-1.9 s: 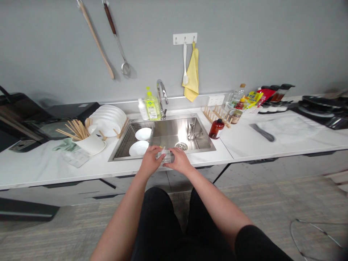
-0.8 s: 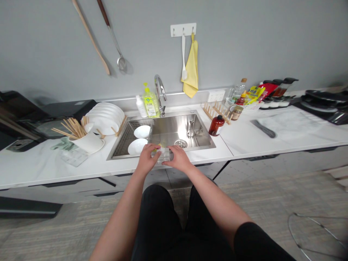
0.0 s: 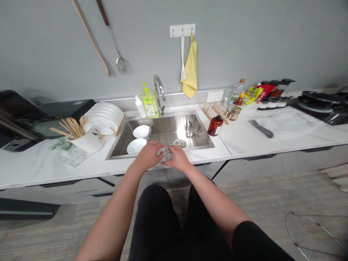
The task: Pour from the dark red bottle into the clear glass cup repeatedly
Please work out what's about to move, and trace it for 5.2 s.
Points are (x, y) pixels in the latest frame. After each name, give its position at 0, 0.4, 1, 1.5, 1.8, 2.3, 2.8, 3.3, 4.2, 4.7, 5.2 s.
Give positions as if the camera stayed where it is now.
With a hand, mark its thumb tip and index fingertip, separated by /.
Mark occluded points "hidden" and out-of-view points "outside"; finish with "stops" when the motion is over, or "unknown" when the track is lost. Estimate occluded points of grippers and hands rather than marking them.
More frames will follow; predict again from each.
translucent pump top with tube: (163, 151) (163, 150) (163, 149) (164, 151) (164, 149) (164, 149) (164, 149) (164, 149) (163, 148) (160, 143) (158, 141)
left hand: (162, 152)/(165, 150) (163, 153)/(164, 150) (165, 150)/(158, 151) (160, 154)/(164, 152) (166, 152)/(159, 151) (167, 151)/(159, 149) (166, 150)/(157, 149) (164, 150)/(160, 148) (164, 149)/(159, 148) (163, 146)/(156, 146) (161, 144)/(153, 145)

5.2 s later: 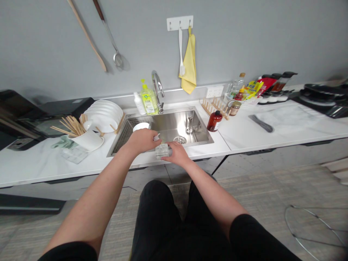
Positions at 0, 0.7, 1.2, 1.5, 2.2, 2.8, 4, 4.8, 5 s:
translucent pump top with tube: (157, 137) (155, 136) (150, 132) (147, 129) (153, 137) (139, 139) (95, 159) stops
left hand: (160, 140)/(153, 141) (158, 138)/(151, 140) (154, 135)/(145, 140) (147, 130)/(145, 135) (155, 138)/(154, 136) (142, 139)/(141, 139) (97, 160)/(96, 163) (99, 161)/(93, 162) (101, 162)/(95, 162)

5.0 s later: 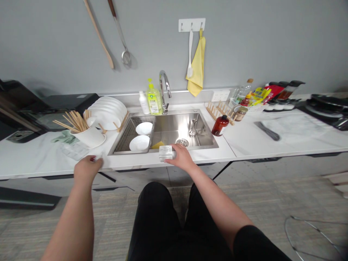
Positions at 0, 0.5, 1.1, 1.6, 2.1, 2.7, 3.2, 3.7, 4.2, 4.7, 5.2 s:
dark red bottle: (220, 126) (220, 126) (220, 126) (220, 126) (220, 126) (221, 126) (205, 132) (190, 158) (190, 162) stops
black bottle cap: (224, 117) (224, 117) (224, 117) (224, 117) (224, 117) (225, 117) (210, 121) (185, 149) (183, 156) (180, 157) (178, 155)
left hand: (103, 160)/(96, 159) (104, 159)/(97, 159) (98, 158)/(92, 159) (151, 155)/(148, 145) (167, 160)/(164, 143) (167, 159)/(163, 143) (163, 154)/(161, 143) (184, 153)/(186, 148) (187, 158)/(182, 153) (184, 158)/(182, 153) (183, 157)/(177, 154)
right hand: (164, 161)/(168, 147) (164, 161)/(167, 147) (164, 162)/(167, 147) (202, 138)/(198, 136) (218, 133)/(217, 140) (214, 129)/(225, 124) (200, 138)/(206, 127) (187, 170)/(183, 147) (189, 174)/(185, 153) stops

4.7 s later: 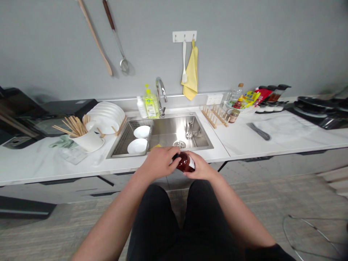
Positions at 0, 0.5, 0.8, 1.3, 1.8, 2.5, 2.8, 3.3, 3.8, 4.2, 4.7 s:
clear square container: (163, 154) (163, 154) (163, 154) (163, 154) (163, 154) (163, 154) (163, 154) (162, 155) (160, 147) (161, 138) (162, 138)
dark red bottle: (185, 162) (184, 162) (184, 162) (193, 148) (193, 139) (192, 141) (191, 141) (191, 141) (191, 141) (190, 141) (188, 137)
black bottle cap: (176, 157) (174, 156) (172, 156) (100, 146) (83, 163) (89, 160) stops
left hand: (179, 158)/(178, 154) (178, 158)/(173, 155) (175, 160)/(174, 157) (106, 149)/(98, 148) (91, 163)/(82, 165) unknown
right hand: (184, 174)/(180, 154) (184, 172)/(180, 153) (184, 172)/(179, 153) (187, 158)/(192, 140) (187, 145)/(194, 134) (187, 146)/(192, 135) (187, 147)/(192, 135) (186, 147)/(191, 136) (186, 147)/(192, 135) (185, 148)/(191, 135) (183, 143)/(188, 131)

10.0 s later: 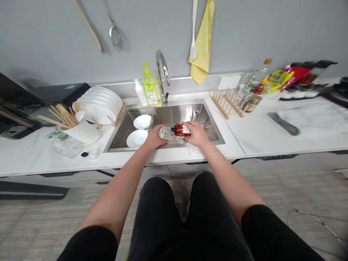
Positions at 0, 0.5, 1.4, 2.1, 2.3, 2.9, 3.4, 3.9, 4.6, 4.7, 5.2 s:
clear square container: (166, 133) (166, 132) (166, 131) (166, 130) (166, 129) (167, 128) stops
left hand: (168, 141)/(165, 127) (168, 140)/(166, 126) (167, 138)/(166, 124) (166, 137)/(166, 122) (166, 137)/(166, 121) (166, 134)/(168, 119) (165, 134)/(168, 118) stops

